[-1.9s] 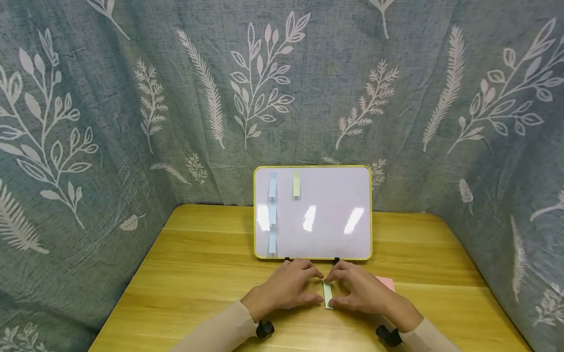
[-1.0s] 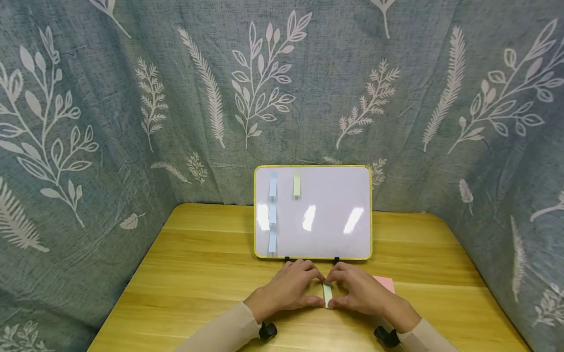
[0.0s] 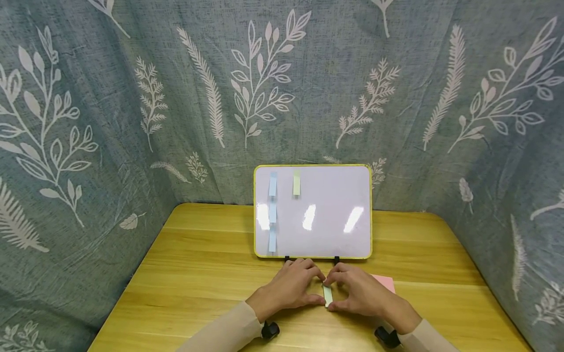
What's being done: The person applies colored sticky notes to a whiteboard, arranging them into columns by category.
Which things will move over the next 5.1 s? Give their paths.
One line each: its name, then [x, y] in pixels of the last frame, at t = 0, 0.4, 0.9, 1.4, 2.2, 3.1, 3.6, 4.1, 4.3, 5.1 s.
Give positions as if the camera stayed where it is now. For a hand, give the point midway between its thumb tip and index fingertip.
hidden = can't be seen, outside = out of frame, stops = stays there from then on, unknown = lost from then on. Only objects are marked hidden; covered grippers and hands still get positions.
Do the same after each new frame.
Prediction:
light green sticky note strip: [328, 294] [327, 294] [328, 293] [327, 291] [326, 292] [326, 290] [327, 288] [327, 287] [327, 285] [329, 280]
right hand: [331, 292] [332, 295] [334, 294] [336, 294] [333, 301] [333, 295] [336, 291] [336, 284] [334, 279] [335, 271]

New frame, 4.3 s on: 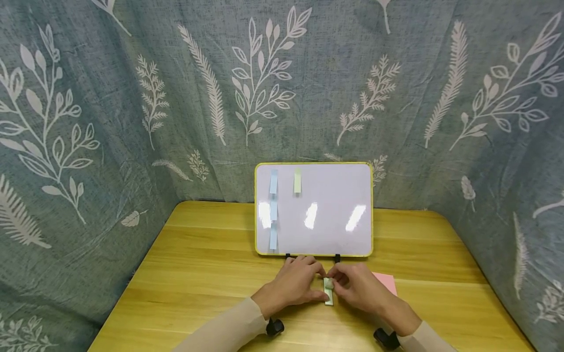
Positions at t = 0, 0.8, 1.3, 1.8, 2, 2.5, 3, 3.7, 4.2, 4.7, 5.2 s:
light green sticky note strip: [328, 283] [330, 277] [331, 274] [332, 268] [333, 266] [330, 253] [326, 244] [325, 232] [321, 222] [311, 215] [307, 214]
left hand: [332, 283] [332, 283] [332, 283] [331, 283] [330, 283] [331, 283] [332, 283] [331, 277] [322, 252] [305, 214] [296, 187]
right hand: [335, 277] [336, 269] [338, 263] [341, 257] [343, 255] [343, 249] [338, 247] [339, 231] [332, 227] [319, 221] [314, 217]

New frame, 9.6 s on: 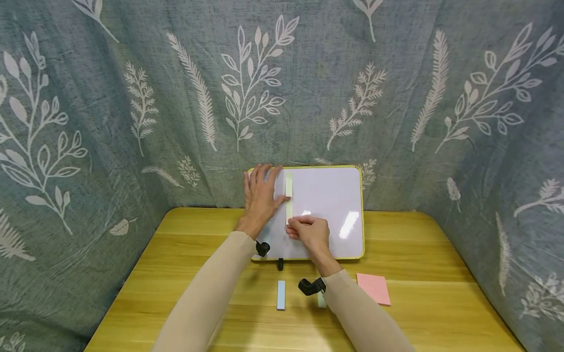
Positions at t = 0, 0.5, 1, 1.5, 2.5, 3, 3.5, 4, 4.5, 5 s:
left hand: [291, 181] [290, 182] [288, 185] [289, 195] [309, 252] [318, 277] [323, 285] stops
right hand: [296, 218] [295, 221] [298, 223] [304, 225] [322, 254] [324, 277] [324, 289] stops

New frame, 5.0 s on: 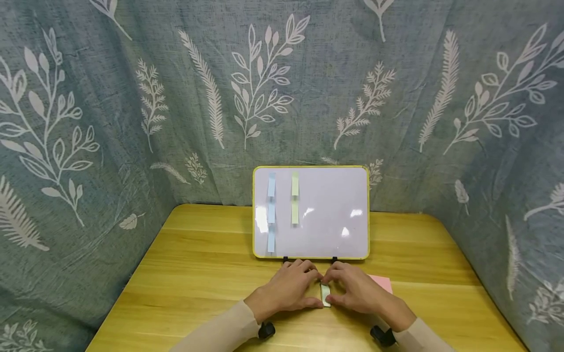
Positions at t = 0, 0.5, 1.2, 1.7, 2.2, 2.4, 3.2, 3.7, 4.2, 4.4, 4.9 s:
light green sticky note strip: [325, 292] [325, 289] [325, 287] [326, 284] [325, 286] [325, 285] [327, 279] [327, 276] [328, 272] [328, 270] [329, 257]
right hand: [328, 287] [329, 282] [328, 281] [328, 280] [329, 280] [329, 281] [332, 271] [334, 266] [336, 261] [336, 259] [340, 254]

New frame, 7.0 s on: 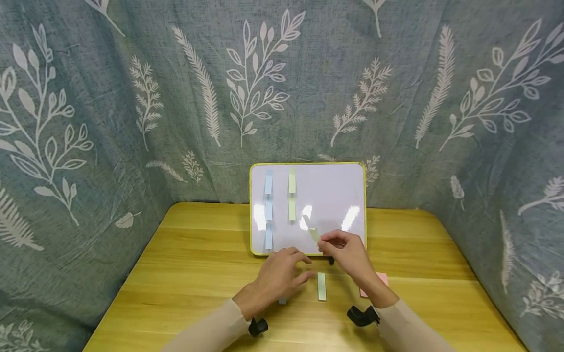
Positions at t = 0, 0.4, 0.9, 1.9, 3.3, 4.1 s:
light green sticky note strip: [315, 235] [308, 232] [299, 235] [293, 236] stops
left hand: [317, 265] [301, 242] [279, 224] [273, 213] [278, 211] [279, 211]
right hand: [324, 239] [315, 237] [307, 239] [300, 240] stops

